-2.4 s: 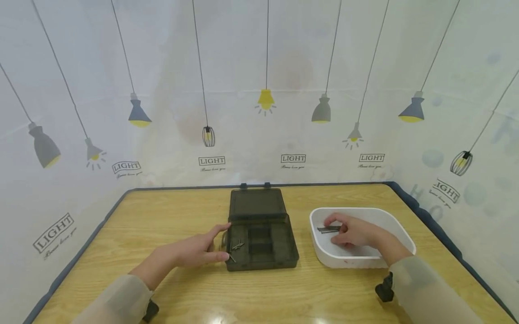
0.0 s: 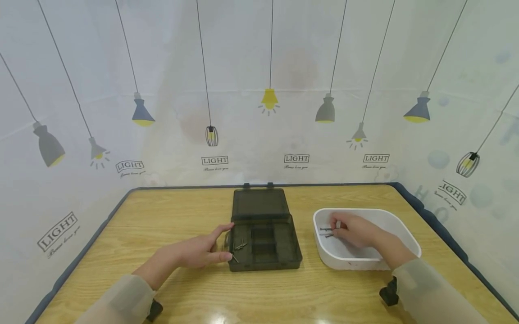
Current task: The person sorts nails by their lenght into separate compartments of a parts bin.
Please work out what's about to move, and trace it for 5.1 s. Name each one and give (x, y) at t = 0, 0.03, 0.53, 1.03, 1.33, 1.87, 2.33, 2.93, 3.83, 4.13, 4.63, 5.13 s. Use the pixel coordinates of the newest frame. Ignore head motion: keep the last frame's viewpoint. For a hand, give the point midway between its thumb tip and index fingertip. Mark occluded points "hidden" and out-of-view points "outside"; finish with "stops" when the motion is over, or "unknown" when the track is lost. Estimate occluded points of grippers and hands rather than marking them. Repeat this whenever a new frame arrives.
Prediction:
long metal nail: hidden hidden (326, 219) (316, 219) (307, 219) (297, 221) (293, 225) (279, 247) stops
right hand: (329, 228) (329, 228) (325, 220) (314, 214) (306, 216) (292, 222) (287, 226) (296, 221) (331, 232) stops

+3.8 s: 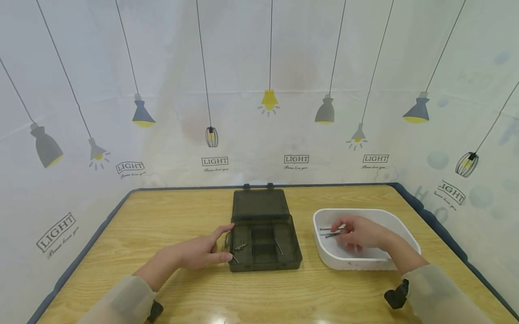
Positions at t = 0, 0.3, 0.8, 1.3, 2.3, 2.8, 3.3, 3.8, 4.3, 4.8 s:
long metal nail: hidden hidden hidden hidden hidden (328, 219) (324, 216) (314, 213) (302, 216) (296, 224)
right hand: (331, 233) (330, 234) (329, 234) (330, 234) (331, 230) (327, 223) (319, 217) (306, 214) (295, 218) (291, 226)

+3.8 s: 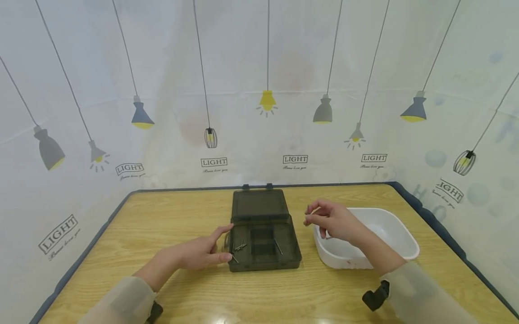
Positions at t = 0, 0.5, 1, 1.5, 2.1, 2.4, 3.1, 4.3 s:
long metal nail: (313, 212) (301, 216) (295, 224) (280, 245) stops
right hand: (305, 214) (294, 218) (290, 225) (293, 223) (324, 216) (332, 224) (340, 229) (343, 232)

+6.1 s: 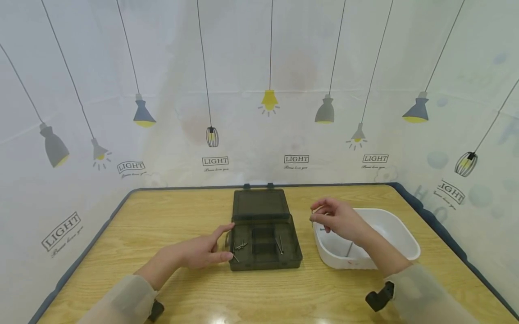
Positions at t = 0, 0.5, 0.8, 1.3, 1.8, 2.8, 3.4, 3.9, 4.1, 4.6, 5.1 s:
long metal nail: (316, 212) (305, 214) (299, 218) (296, 223) (284, 245) stops
long metal nail: (349, 249) (349, 249) (349, 249) (349, 249) (349, 249) (349, 249) (344, 249) (341, 250) (340, 251) (340, 250) (339, 246)
right hand: (309, 211) (297, 215) (293, 218) (291, 222) (297, 219) (340, 232) (344, 243) stops

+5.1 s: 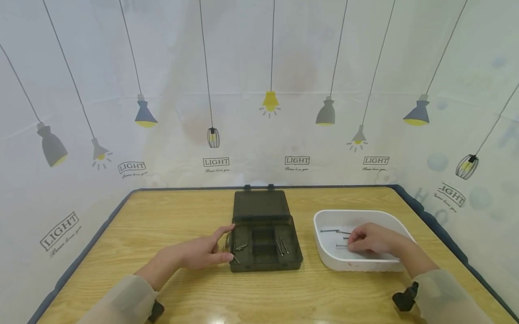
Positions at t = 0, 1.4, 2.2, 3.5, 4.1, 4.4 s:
long metal nail: (343, 246) (337, 214) (314, 212) (296, 226) (287, 246) (287, 246)
right hand: (346, 244) (327, 216) (307, 214) (293, 224) (318, 217) (332, 222)

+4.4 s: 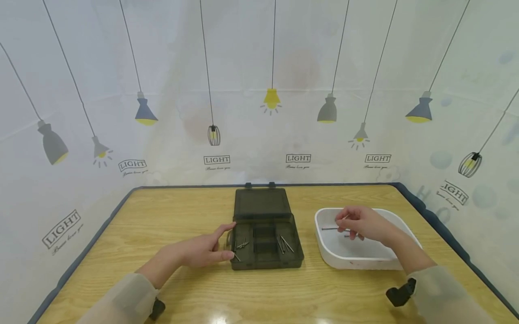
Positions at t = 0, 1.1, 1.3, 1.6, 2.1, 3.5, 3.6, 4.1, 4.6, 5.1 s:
long metal nail: (349, 236) (351, 236) (352, 237) (352, 237) (352, 234) (314, 221) (310, 221) (301, 223) (298, 227) (290, 243)
right hand: (333, 220) (348, 233) (348, 234) (349, 234) (348, 233) (311, 218) (308, 218) (297, 222) (294, 225) (301, 220)

